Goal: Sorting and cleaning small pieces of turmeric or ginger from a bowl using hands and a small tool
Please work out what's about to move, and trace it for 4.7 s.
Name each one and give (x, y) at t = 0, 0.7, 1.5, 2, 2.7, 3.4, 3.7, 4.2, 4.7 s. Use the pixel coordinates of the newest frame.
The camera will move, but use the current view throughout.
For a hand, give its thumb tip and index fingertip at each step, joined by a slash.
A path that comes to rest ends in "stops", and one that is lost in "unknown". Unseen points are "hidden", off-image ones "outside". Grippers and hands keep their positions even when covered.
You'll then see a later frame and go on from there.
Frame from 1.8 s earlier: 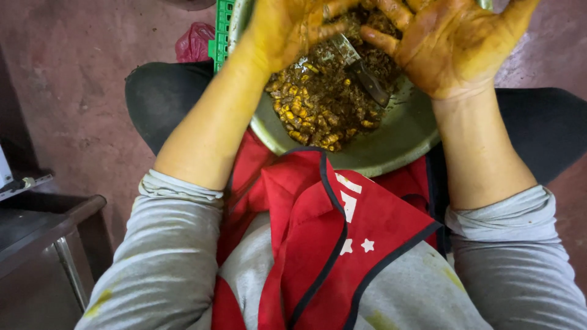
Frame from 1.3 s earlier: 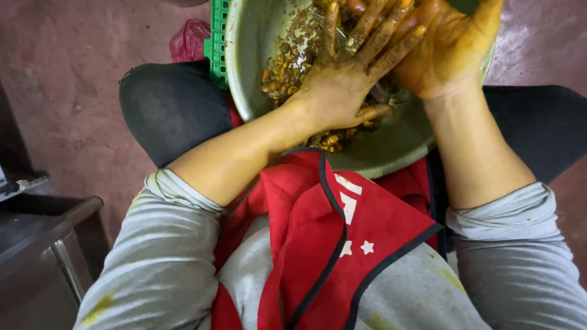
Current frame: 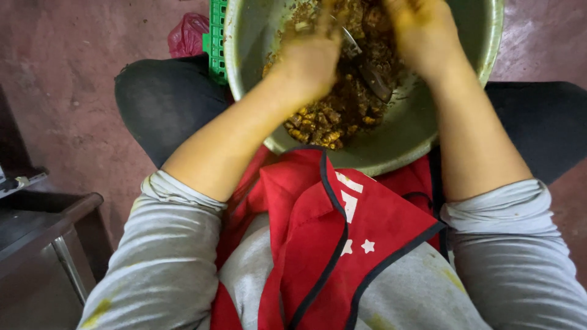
small knife with dark handle: (363, 60) (349, 38) (343, 44) (363, 54) (401, 53) (393, 52) (394, 21) hidden hidden
small turmeric root: hidden hidden hidden hidden hidden hidden (331, 25) (365, 18) (368, 16)
left hand: (324, 74)/(346, 15) (312, 90)/(316, 72) (317, 74)/(328, 51) (290, 71)/(294, 55) (302, 44)/(324, 37) (298, 89)/(297, 74) (331, 49)/(343, 43) (360, 10)/(361, 2) (361, 6)/(361, 4)

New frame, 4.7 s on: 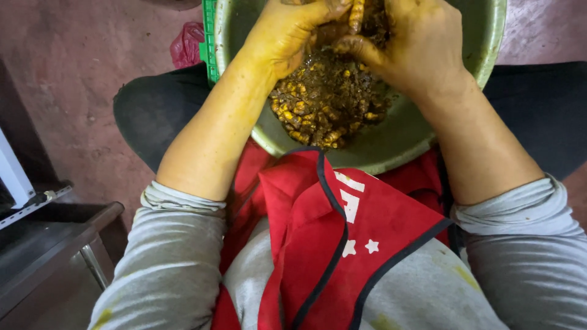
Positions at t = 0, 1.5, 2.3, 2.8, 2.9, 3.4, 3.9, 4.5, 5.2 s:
small knife with dark handle: hidden hidden (358, 27) (372, 22) (372, 21) (369, 18) (367, 14) stops
small turmeric root: (356, 16) (350, 9) (349, 10) (359, 6) (360, 13) (354, 10) (351, 14) (358, 11) (337, 8)
left hand: (348, 7)/(348, 5) (348, 2)/outside (347, 1)/outside (348, 2)/outside (347, 4)/outside (347, 2)/outside (347, 7)/outside (349, 5)/(352, 0) outside/(331, 5)
right hand: (341, 40)/(389, 16) (355, 25)/(382, 8) (344, 34)/(374, 25) (346, 34)/(377, 22) (342, 40)/(380, 15) (351, 26)/(358, 14) (352, 29)/(368, 3) (344, 36)/(374, 5) (361, 23)/(363, 44)

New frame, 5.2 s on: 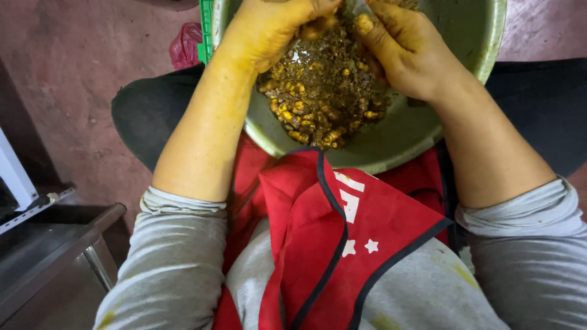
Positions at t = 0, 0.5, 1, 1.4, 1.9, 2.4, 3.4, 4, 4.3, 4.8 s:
small knife with dark handle: (365, 11) (357, 23) (368, 15) (366, 14) (363, 12) (363, 13) (362, 14) (365, 7) (361, 14) (362, 11)
small turmeric root: (336, 7) (333, 13) (336, 6) (333, 3) (327, 4) (322, 6) (346, 12) (347, 17) (345, 13) (348, 18)
left hand: outside/(329, 5) (335, 12)/outside (336, 10)/(355, 4) (330, 7)/(351, 3) (344, 0)/(332, 1) outside (341, 5)/outside (342, 7)/outside (345, 6)/(346, 0) (346, 4)/(347, 8)
right hand: (360, 22)/(362, 43) (356, 36)/(369, 61) (365, 28)/(364, 12) (361, 21)/(378, 13) (360, 22)/(362, 32) (349, 30)/(382, 11) (348, 28)/(362, 3) (342, 37)/(367, 2) (339, 38)/(369, 9) (342, 40)/(364, 4)

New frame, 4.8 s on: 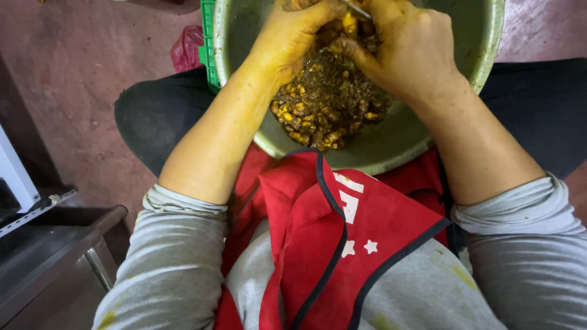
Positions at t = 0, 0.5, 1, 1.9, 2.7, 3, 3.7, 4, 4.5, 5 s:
small turmeric root: (349, 20) (342, 11) (344, 20) (353, 15) (349, 8) (349, 8) (351, 16) (349, 10) (347, 18) (345, 15)
left hand: (347, 6)/(348, 11) outside (344, 2)/(344, 7) (348, 4)/(352, 7) (347, 3)/(345, 6) (345, 6)/(338, 14) outside/(346, 11) outside/(347, 5) outside/(346, 4) outside
right hand: (343, 42)/(365, 7) (371, 9)/(387, 21) (342, 39)/(366, 9) (343, 34)/(371, 7) (350, 33)/(371, 19) (346, 40)/(367, 22) (344, 42)/(364, 2) (347, 36)/(369, 19) (344, 40)/(369, 4) (346, 41)/(372, 26)

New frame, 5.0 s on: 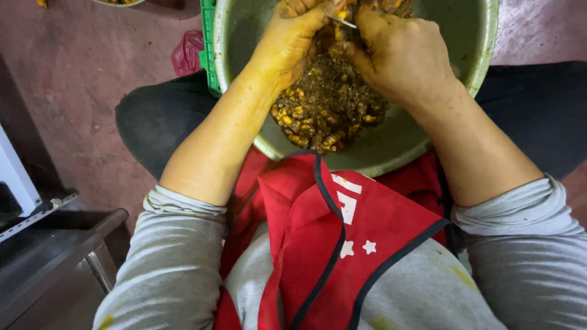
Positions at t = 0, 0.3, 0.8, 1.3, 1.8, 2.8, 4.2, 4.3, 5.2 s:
small knife with dark handle: (350, 25) (350, 19) (348, 35) (349, 47) outside (357, 9) outside outside (352, 24)
small turmeric root: (341, 20) (339, 24) (342, 21) (345, 25) outside outside outside (334, 1) (339, 22)
left hand: (343, 4)/(349, 0) (341, 4)/(345, 4) (345, 4)/outside (346, 5)/outside outside (342, 20)/outside outside (334, 1)/outside (338, 3)/outside
right hand: (342, 45)/(368, 30) (339, 42)/(366, 24) (341, 44)/(367, 37) (334, 53)/(362, 49) (367, 13)/outside (357, 21)/outside (367, 14)/outside (365, 14)/outside (332, 46)/(366, 26)

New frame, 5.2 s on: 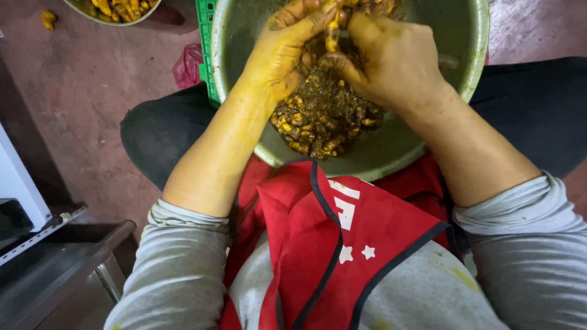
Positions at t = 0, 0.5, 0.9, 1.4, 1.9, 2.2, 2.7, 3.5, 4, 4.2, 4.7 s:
small knife with dark handle: (345, 34) (343, 33) (339, 36) (342, 52) (346, 44) (346, 52) (342, 48) (342, 41) (353, 16) (351, 25) hidden
small turmeric root: (332, 33) (333, 40) (330, 43) (334, 34) (341, 30) (337, 27) (339, 27) (338, 23) (340, 29) (334, 20) (339, 22)
left hand: (330, 15)/(330, 6) (335, 17)/(334, 11) (339, 20)/(339, 15) (337, 16)/(338, 10) (339, 18)/(346, 7) (335, 15)/(335, 8) (335, 12)/(339, 12) (337, 13)/(346, 3) (334, 22)/(335, 3) (331, 11)/outside (333, 26)/(335, 5)
right hand: (326, 56)/(359, 35) (328, 59)/(357, 32) (328, 60)/(353, 34) (328, 61)/(355, 48) (327, 63)/(359, 45) (327, 57)/(358, 29) (332, 56)/(356, 44) (329, 63)/(356, 44) (331, 48)/(364, 19) (334, 42)/(363, 29) (335, 45)/(363, 11)

